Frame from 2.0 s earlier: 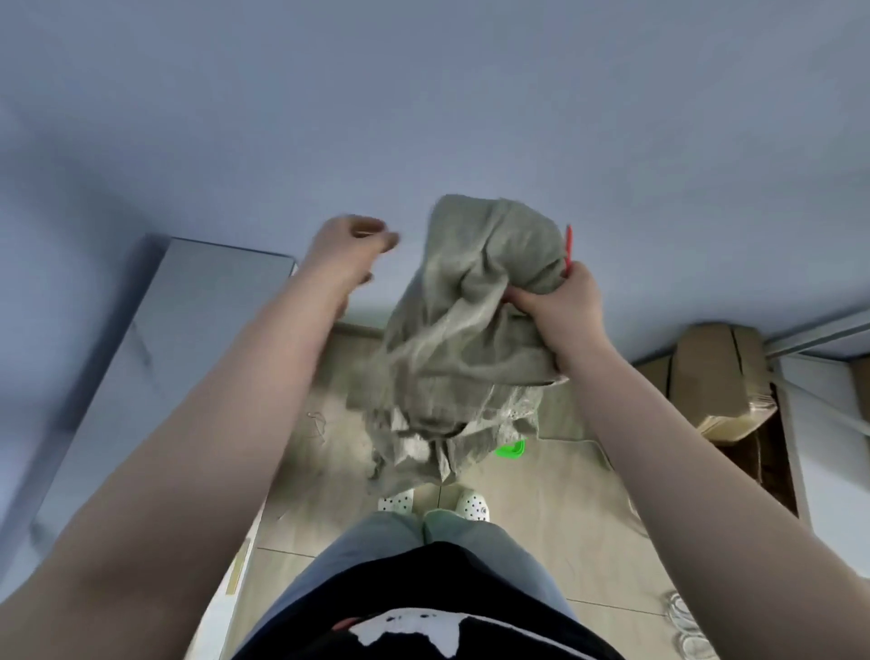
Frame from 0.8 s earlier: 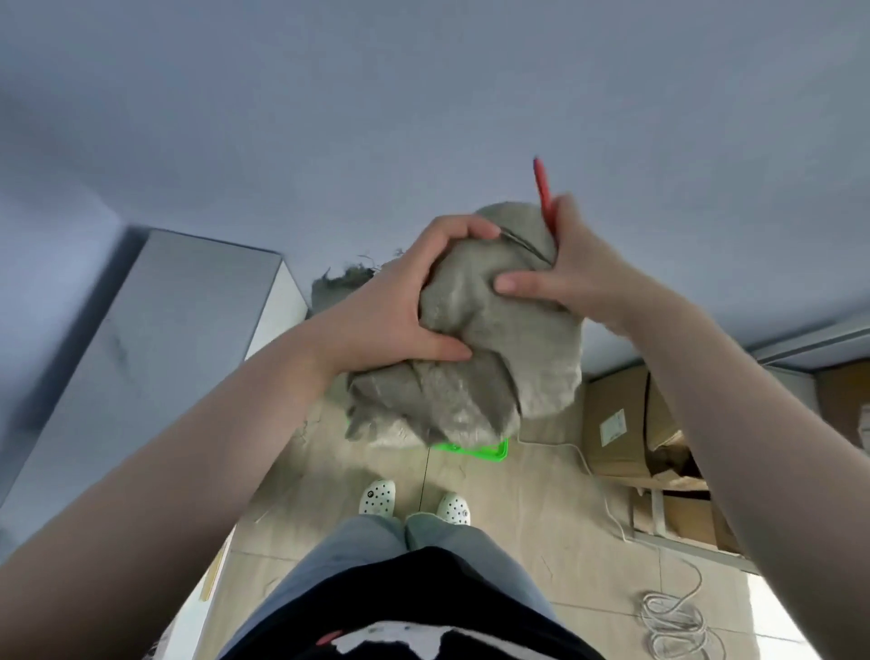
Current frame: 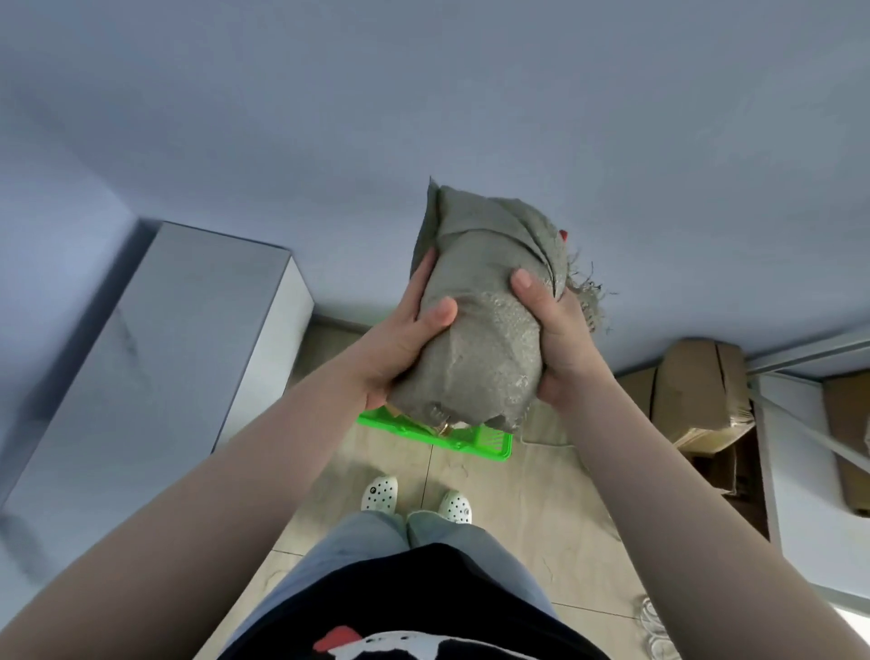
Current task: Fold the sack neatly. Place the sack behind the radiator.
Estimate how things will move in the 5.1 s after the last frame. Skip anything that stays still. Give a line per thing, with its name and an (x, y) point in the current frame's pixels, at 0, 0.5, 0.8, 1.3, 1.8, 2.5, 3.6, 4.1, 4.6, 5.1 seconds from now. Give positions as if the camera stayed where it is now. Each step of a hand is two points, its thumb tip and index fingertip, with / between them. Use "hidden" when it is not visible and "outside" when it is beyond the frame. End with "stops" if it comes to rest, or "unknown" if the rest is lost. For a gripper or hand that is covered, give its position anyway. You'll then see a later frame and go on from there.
gray-green woven sack: (484, 308) (458, 296) (462, 320) (480, 352) (470, 270) (471, 308) outside hidden hidden hidden
red utility knife: (563, 238) (541, 258) (569, 257) (571, 250) hidden hidden outside hidden hidden hidden
left hand: (469, 309)/(449, 257) (454, 297)/(440, 270) (403, 217)/(416, 244) (450, 263)/(449, 280) (410, 221)/(430, 244) (477, 273)/(430, 225) outside unknown
right hand: (498, 273)/(486, 267) (478, 269)/(468, 277) (485, 299)/(511, 265) (501, 288)/(535, 266) (524, 239)/(480, 271) (488, 278)/(487, 282) outside unknown

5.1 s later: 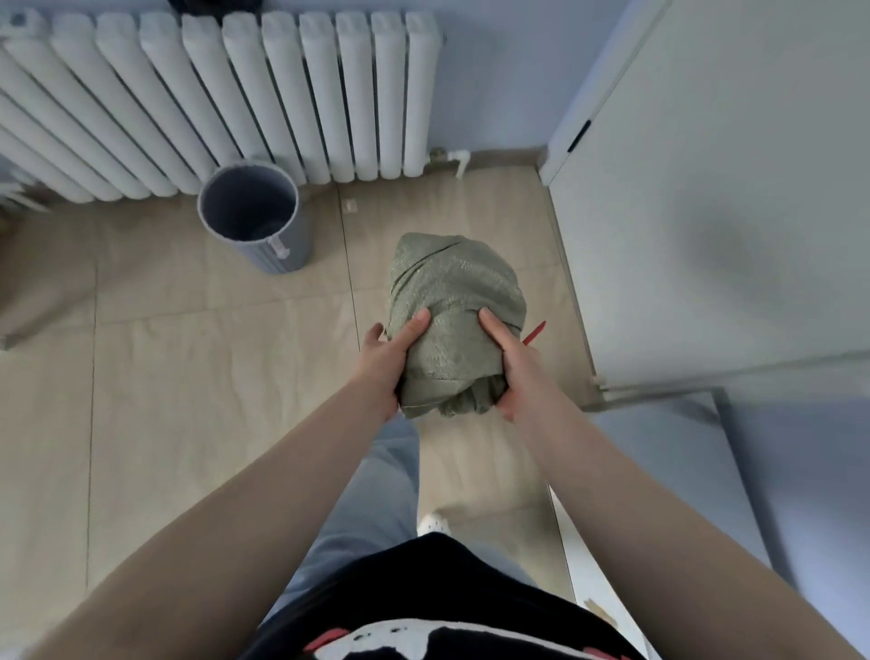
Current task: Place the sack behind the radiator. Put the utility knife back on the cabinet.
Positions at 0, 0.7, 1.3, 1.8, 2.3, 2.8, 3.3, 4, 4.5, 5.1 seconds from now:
gray-green woven sack: (455, 323) (441, 145) (418, 204) (418, 197) (421, 194) (421, 194) (421, 194) hidden hidden hidden
red utility knife: (533, 335) (487, 147) (447, 205) (448, 190) (463, 183) (484, 110) (542, 212) outside outside outside
left hand: (436, 307)/(404, 321) (433, 120)/(424, 168) (414, 194)/(404, 213) (413, 187)/(397, 206) (409, 180)/(394, 202) (480, 111)/(479, 121) (557, 200)/(555, 210) outside outside outside
right hand: (474, 313)/(470, 329) (449, 133)/(448, 162) (421, 196)/(430, 212) (424, 181)/(438, 198) (449, 179)/(453, 191) (485, 93)/(465, 100) (544, 209)/(526, 202) outside outside outside

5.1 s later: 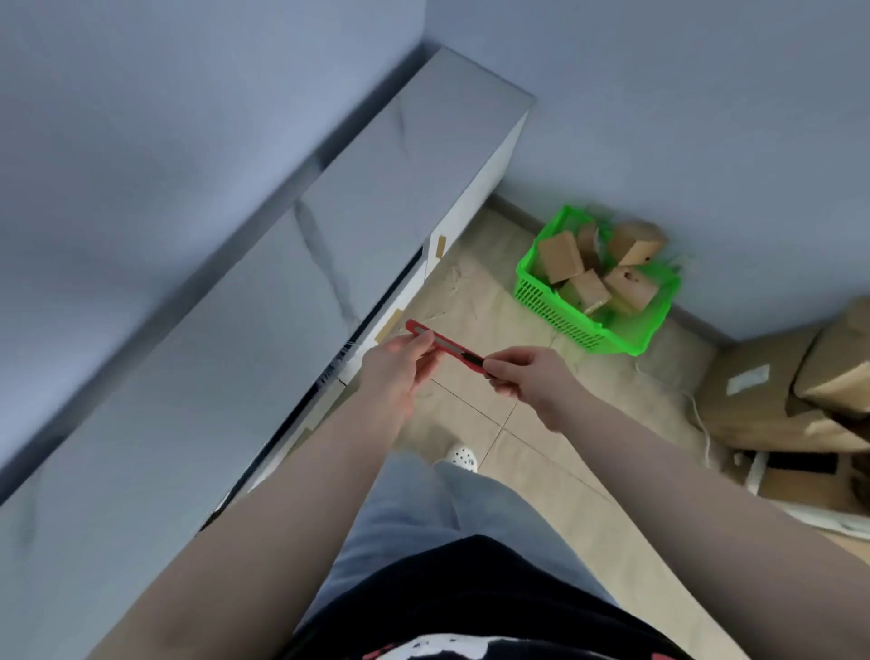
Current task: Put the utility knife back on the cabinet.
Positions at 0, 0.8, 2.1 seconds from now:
red utility knife: (453, 348) (381, 196) (374, 210)
left hand: (435, 338)/(433, 339) (367, 189)/(363, 188) (371, 210)/(364, 215)
right hand: (485, 370)/(483, 367) (406, 213)/(406, 208) (399, 217)/(406, 217)

